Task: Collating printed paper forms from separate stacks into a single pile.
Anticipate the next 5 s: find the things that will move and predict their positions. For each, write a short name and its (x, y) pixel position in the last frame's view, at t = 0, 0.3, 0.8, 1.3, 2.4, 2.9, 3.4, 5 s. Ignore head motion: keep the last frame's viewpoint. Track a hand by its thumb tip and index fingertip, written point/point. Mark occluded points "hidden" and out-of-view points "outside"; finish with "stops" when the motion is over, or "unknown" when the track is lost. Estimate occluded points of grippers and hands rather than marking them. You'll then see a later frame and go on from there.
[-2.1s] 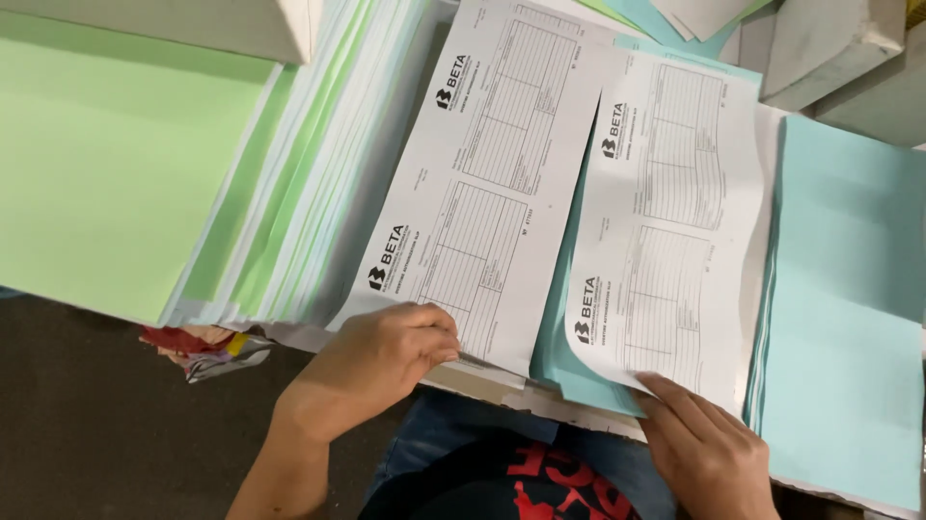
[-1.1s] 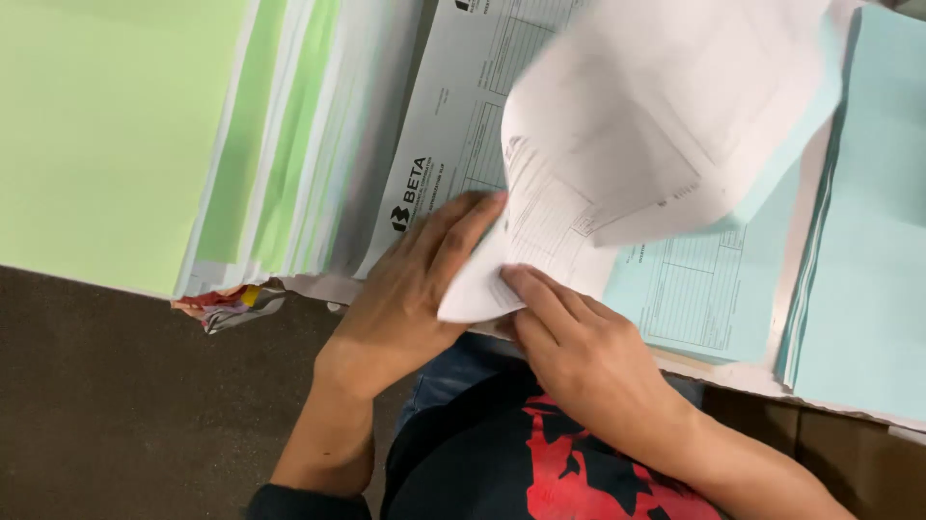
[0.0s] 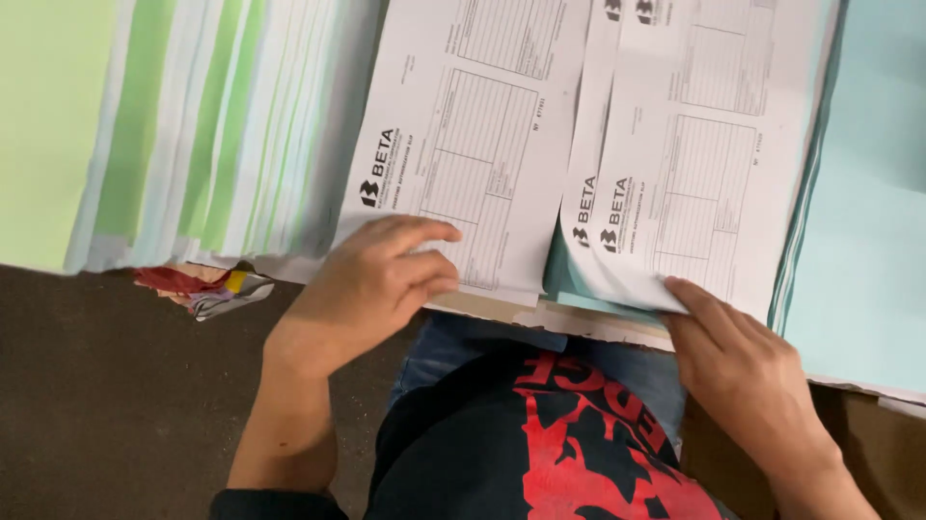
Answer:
bundle of white and blue forms: (694, 144) (704, 124) outside (529, 52) (702, 120) (698, 112) (701, 116) outside
white printed form sheet: hidden hidden hidden hidden (557, 87) (547, 68) (514, 94) (557, 60)
left hand: (453, 299)/(446, 291) (451, 292)/(437, 283) (448, 306)/(446, 297) (460, 273)/(453, 254) (460, 290)/(444, 249) (535, 254)/(548, 211) (366, 204)/(376, 197) (422, 249)/(441, 236)
right hand: (674, 330)/(682, 330) (671, 310)/(685, 295) (812, 253)/(809, 201) (491, 271)/(507, 264) (673, 310)/(678, 304) (665, 305)/(673, 294) (666, 304)/(674, 293) outside

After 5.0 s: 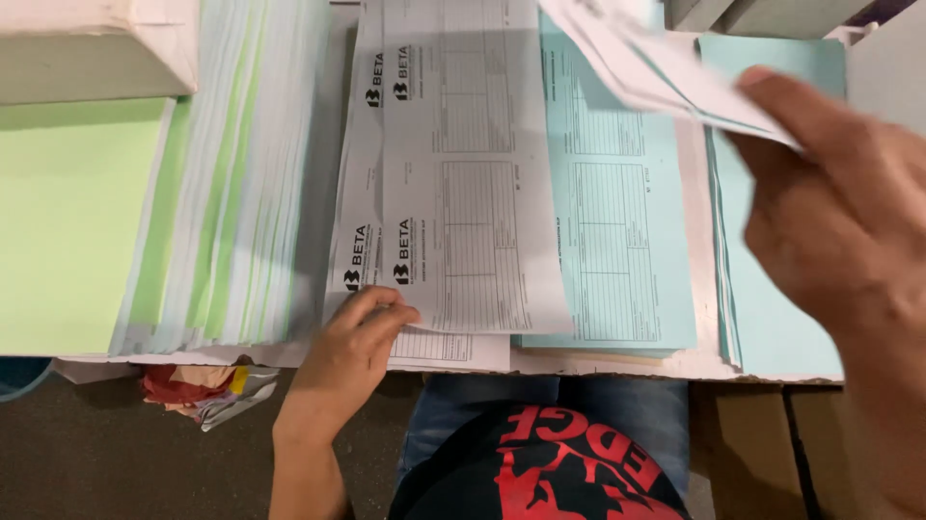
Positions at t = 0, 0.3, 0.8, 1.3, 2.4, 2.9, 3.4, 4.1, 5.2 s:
bundle of white and blue forms: (651, 65) (579, 107) (486, 124) (567, 118) (675, 128) (499, 175) (497, 165) (593, 188) (518, 157)
white printed form sheet: (470, 166) (478, 180) (476, 286) (446, 98) hidden hidden hidden hidden hidden
left hand: (395, 330)/(410, 316) (396, 337)/(412, 321) (408, 333)/(420, 322) (443, 369)/(422, 283) (401, 340)/(405, 332) (426, 334)/(414, 311) (442, 332)/(403, 269) (424, 336)/(418, 308) (437, 345)/(433, 333)
right hand: (729, 138)/(736, 99) (679, 124)/(657, 93) (592, 264)/(593, 217) (659, 287)/(618, 272) (735, 232)/(728, 174) (501, 339)/(503, 330) (509, 282)/(490, 261) (636, 354)/(644, 352) (566, 297)/(589, 297)

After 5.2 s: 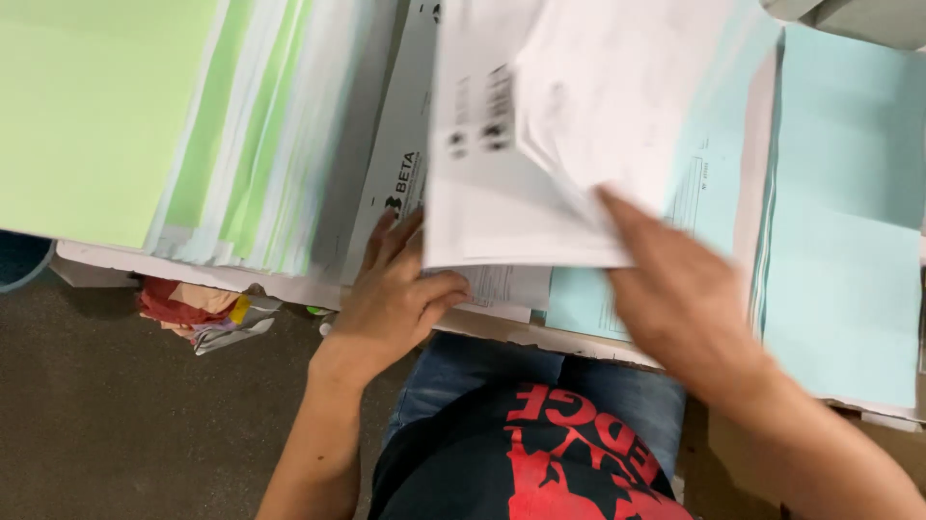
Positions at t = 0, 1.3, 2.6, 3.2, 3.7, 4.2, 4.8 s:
bundle of white and blue forms: (593, 116) (625, 141) (520, 105) (629, 165) (642, 140) (634, 147) (683, 135)
left hand: (461, 302)/(458, 289) (444, 285)/(432, 285) (468, 283)/(457, 264) (444, 255)/(433, 228) (439, 296)/(435, 264) (437, 303)/(436, 278) (438, 287)/(431, 281)
right hand: (610, 273)/(636, 276) (644, 317)/(651, 306) (526, 283)/(550, 261) (678, 335)/(678, 328) (678, 311)/(688, 309) (676, 312)/(676, 302) (745, 252)/(785, 188)

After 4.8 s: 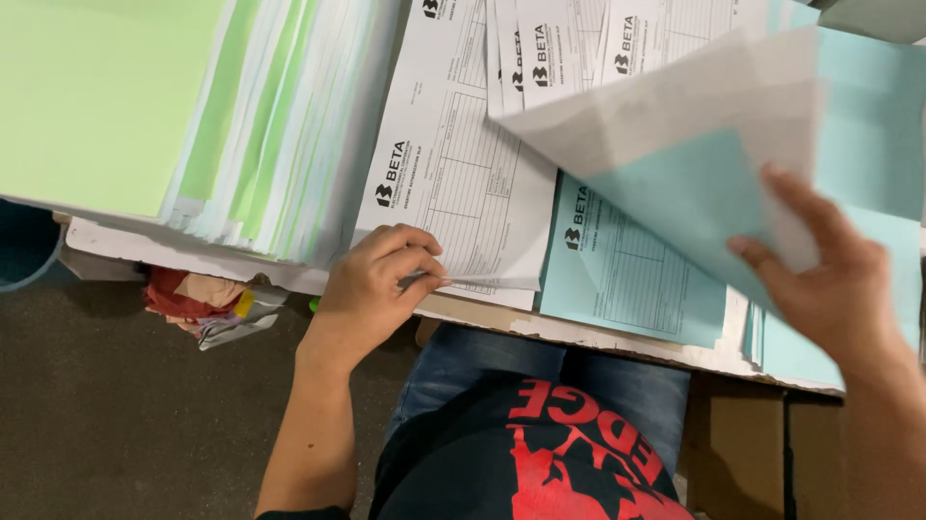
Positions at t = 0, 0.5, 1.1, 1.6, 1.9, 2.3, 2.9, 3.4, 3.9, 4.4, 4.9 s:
bundle of white and blue forms: (673, 130) (584, 55) (588, 172) (642, 169) (642, 178) (651, 156) (639, 127) (705, 87) (846, 2) (674, 90) (642, 129)
left hand: (437, 280)/(431, 274) (447, 282)/(435, 276) (405, 257)/(334, 231) (430, 239)/(396, 212) (447, 231)/(424, 198) (453, 230)/(443, 205) (456, 226)/(434, 184) (497, 136)/(431, 42) (432, 1)/outside (409, 152)/(363, 122) (449, 171)/(413, 137)
right hand: (736, 242)/(772, 179) (650, 212)/(643, 132) (624, 315)/(610, 294) (668, 309)/(620, 314) (623, 351)/(638, 338) (651, 310)/(649, 297) (642, 261)/(676, 256) unknown

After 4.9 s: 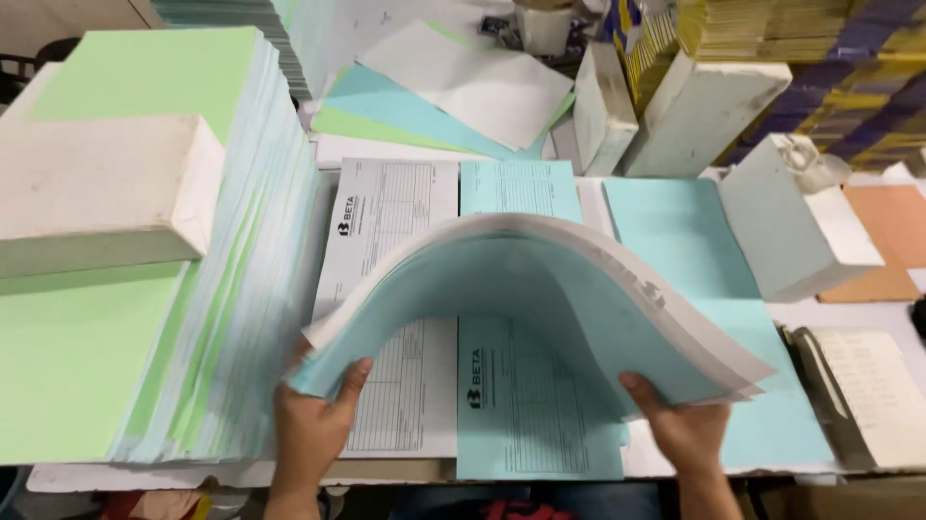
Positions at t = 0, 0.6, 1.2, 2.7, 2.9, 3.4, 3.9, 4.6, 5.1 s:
bundle of white and blue forms: (514, 282) (498, 342) (491, 309) (639, 194) (662, 194) (646, 209) (606, 214) (713, 288) (704, 297)
left hand: (364, 353)/(333, 331) (348, 325)/(345, 296) (334, 344)/(286, 309) (548, 128)/(497, 52) (573, 113)/(547, 29) (537, 208)/(523, 157) (497, 259)/(488, 228) (645, 332)/(613, 273) (651, 395)/(633, 325)
right hand: (630, 375)/(669, 344) (632, 354)/(634, 336) (682, 360)/(758, 318) (813, 102)/(809, 99) (851, 117)/(845, 104) (709, 226)/(774, 175) (658, 269)/(695, 224) (757, 347)/(776, 327) (766, 341)/(810, 303)

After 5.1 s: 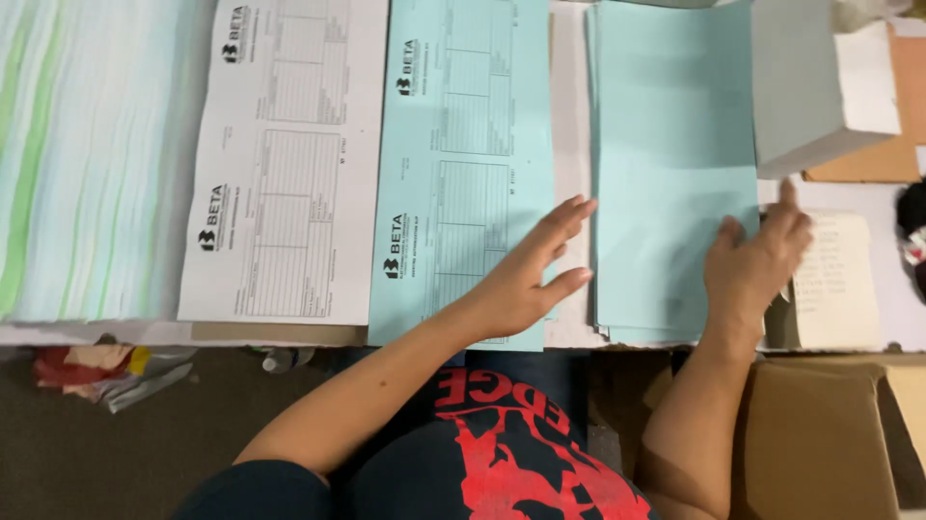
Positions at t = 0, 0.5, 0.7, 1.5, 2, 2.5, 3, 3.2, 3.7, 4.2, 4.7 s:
white printed form sheet: (287, 144) (287, 144) (287, 144) (287, 144) (287, 144) (287, 144) (287, 144) (287, 144) (287, 144) (308, 151) (336, 102)
left hand: (590, 274)/(586, 197) (251, 259)/(247, 242) (233, 261)/(211, 240) (250, 259)/(221, 235) (238, 269)/(208, 245) (243, 274)/(219, 249) (254, 273)/(235, 249) (259, 275)/(240, 251) (239, 279)/(207, 237) (160, 319)/(155, 283) (311, 357)/(317, 325)
right hand: (730, 225)/(790, 184) (491, 262)/(497, 214) (436, 290)/(433, 224) (431, 353)/(423, 268) (428, 335)/(405, 258) (330, 363)/(314, 269) (302, 356)/(271, 286) (299, 353)/(271, 283) (307, 341)/(281, 304) (329, 290)/(341, 285) (442, 212)/(426, 157)

